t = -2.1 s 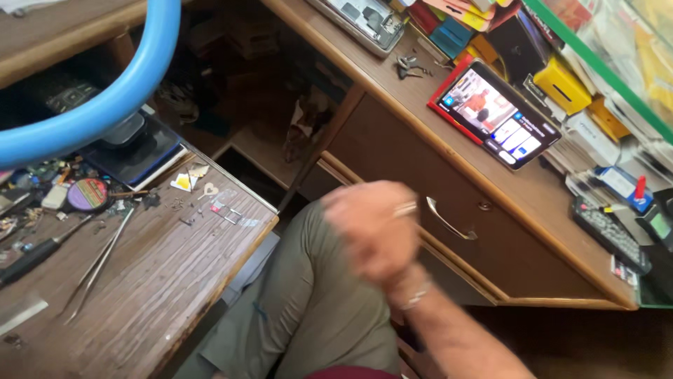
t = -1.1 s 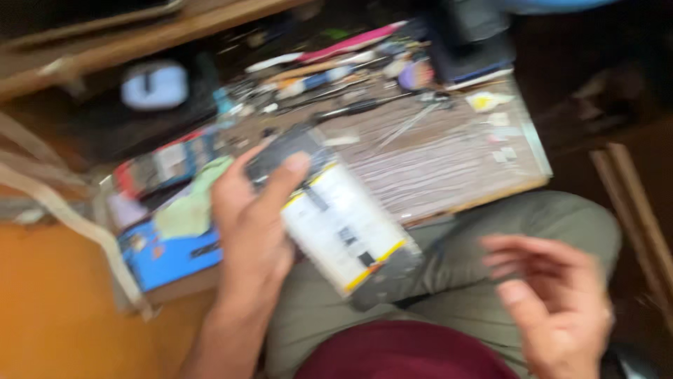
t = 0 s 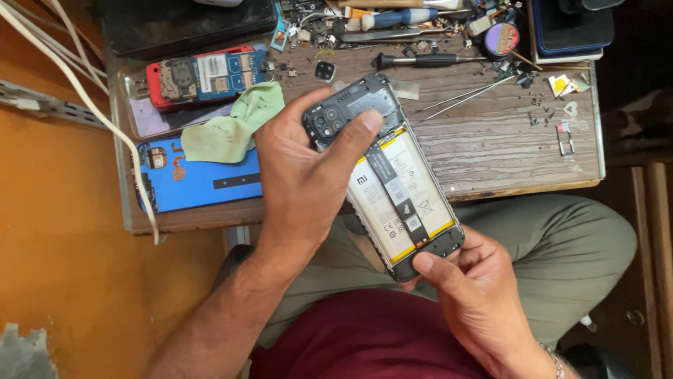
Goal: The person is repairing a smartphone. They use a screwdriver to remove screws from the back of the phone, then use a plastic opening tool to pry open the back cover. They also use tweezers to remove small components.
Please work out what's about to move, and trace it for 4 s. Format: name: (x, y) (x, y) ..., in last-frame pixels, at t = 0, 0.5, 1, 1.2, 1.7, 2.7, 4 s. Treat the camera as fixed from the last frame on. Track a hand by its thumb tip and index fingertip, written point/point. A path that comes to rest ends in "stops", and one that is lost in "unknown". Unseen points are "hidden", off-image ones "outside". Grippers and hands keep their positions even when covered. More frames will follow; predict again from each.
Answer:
opened smartphone with exposed battery: (384, 178) (390, 174) (388, 195) (389, 204) (379, 230) (368, 208) (356, 221)
left hand: (375, 115)/(360, 97) (356, 127)/(347, 112) (337, 180)/(328, 138) (330, 198)/(318, 152) (319, 235)/(289, 194) (311, 217)/(282, 183) (294, 235)/(266, 198)
right hand: (422, 259)/(414, 246) (443, 236)/(441, 200) (472, 224)/(462, 198) (478, 222)/(469, 207) (482, 217)/(466, 210) (456, 229)/(465, 180) (473, 233)/(457, 212)

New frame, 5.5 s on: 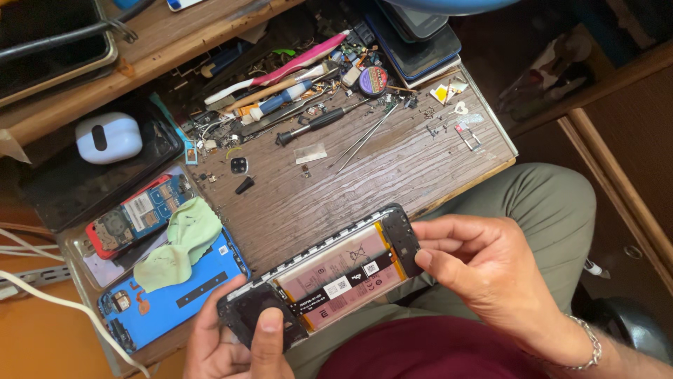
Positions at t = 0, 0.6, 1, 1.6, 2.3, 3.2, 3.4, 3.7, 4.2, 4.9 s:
opened smartphone with exposed battery: (321, 280) (325, 277) (348, 271) (367, 267) (369, 261) (392, 285) (387, 283) (373, 280) (385, 297) (382, 274)
left hand: (276, 312)/(238, 286) (279, 300)/(242, 272) (296, 284)/(276, 249) (322, 278)/(306, 248) (316, 287)/(306, 239) (317, 333)/(328, 294) (324, 327)/(331, 287) (310, 295)/(296, 245) (310, 320)/(317, 295) (309, 297)/(317, 270)
right hand: (424, 255)/(408, 233) (421, 252)/(404, 239) (428, 264)/(413, 242) (440, 255)/(431, 237) (437, 242)/(417, 210) (452, 281)/(437, 247) (452, 281)/(436, 242) (439, 270)/(419, 230) (450, 266)/(416, 231) (464, 278)/(420, 265)

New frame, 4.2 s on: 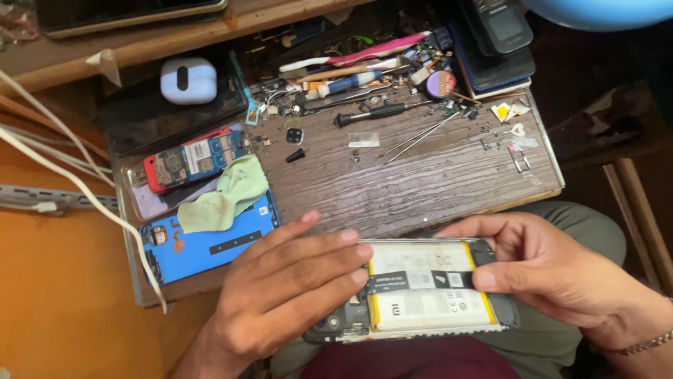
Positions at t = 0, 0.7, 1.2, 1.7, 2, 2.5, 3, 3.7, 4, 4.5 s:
opened smartphone with exposed battery: (412, 288) (416, 266) (419, 265) (408, 270) (404, 257) (410, 262) (440, 276) (444, 276) (436, 274) (433, 271)
left hand: (346, 289)/(358, 267) (340, 271)/(358, 246) (335, 278)/(364, 247) (333, 289)/(362, 249) (353, 265)/(377, 240) (357, 266)/(361, 248) unknown
right hand: (477, 276)/(446, 238) (492, 289)/(455, 265) (505, 288)/(439, 278) (483, 287)/(426, 288) (471, 292)/(453, 287) (496, 303)/(462, 295) (515, 303)/(482, 294) (497, 310)/(469, 247) (497, 310)/(466, 241) (495, 305)/(464, 238)

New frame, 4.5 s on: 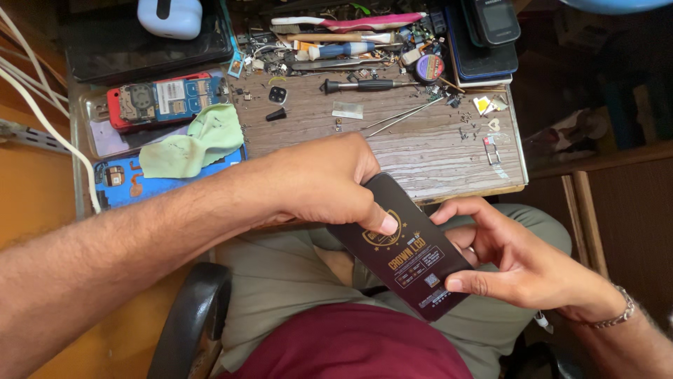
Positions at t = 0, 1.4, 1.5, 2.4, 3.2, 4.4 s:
left hand: (382, 228)/(380, 219) (382, 222)/(363, 211) (382, 222)/(364, 211) (383, 223)/(364, 213) (382, 219)/(363, 206) (384, 222)/(369, 204)
right hand: (451, 283)/(431, 220) (450, 277)/(431, 213) (450, 277)/(431, 214) (452, 279)/(434, 214) (448, 278)/(427, 199) (442, 285)/(413, 185)

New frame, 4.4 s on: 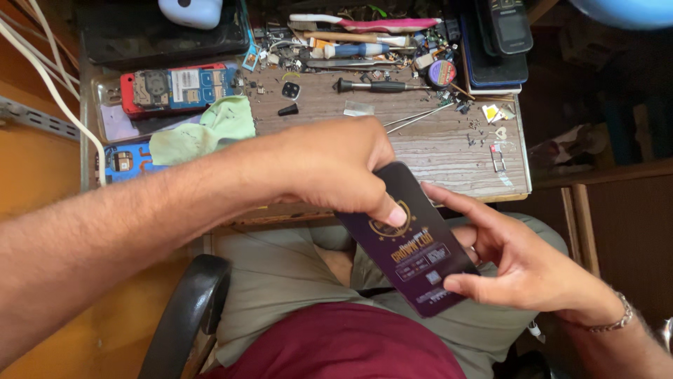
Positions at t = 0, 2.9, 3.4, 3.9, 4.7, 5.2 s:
opened smartphone with exposed battery: (408, 239) (478, 231) (566, 236) (388, 182) (374, 178) (379, 184)
flat white printed packet: hidden hidden (374, 186) (359, 170) stops
right hand: (445, 287)/(421, 187) (474, 271)/(494, 222) (542, 263)/(566, 210) (441, 199)/(355, 188) (421, 190)/(353, 193) (414, 219)/(362, 191)

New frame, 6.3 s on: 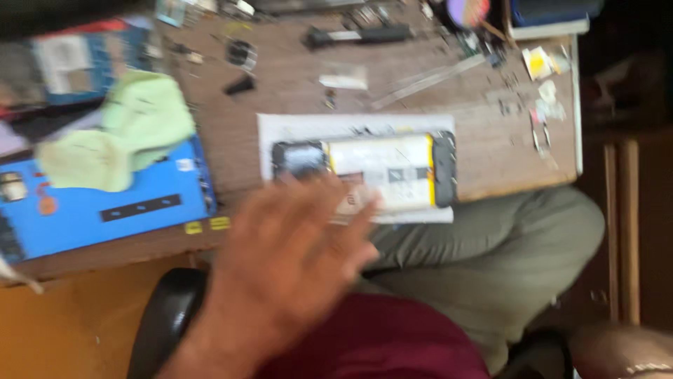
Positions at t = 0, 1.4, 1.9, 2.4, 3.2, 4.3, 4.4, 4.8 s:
black precision screwdriver: (373, 35) (373, 35) (373, 35) (373, 35) (373, 35) (559, 140) (559, 139) (550, 141)
left hand: (382, 255)/(384, 198) (343, 222)/(327, 145) (437, 192)/(434, 133) (424, 180)/(428, 137) (436, 192)/(428, 136) (432, 199)/(429, 140) stops
right hand: (471, 325)/(459, 283) (466, 111)/(484, 100) (466, 156)/(472, 149) (461, 157)/(465, 147) (433, 62)/(435, 27) (522, 152)/(668, 121) (518, 154)/(656, 126) (508, 152)/(636, 127)

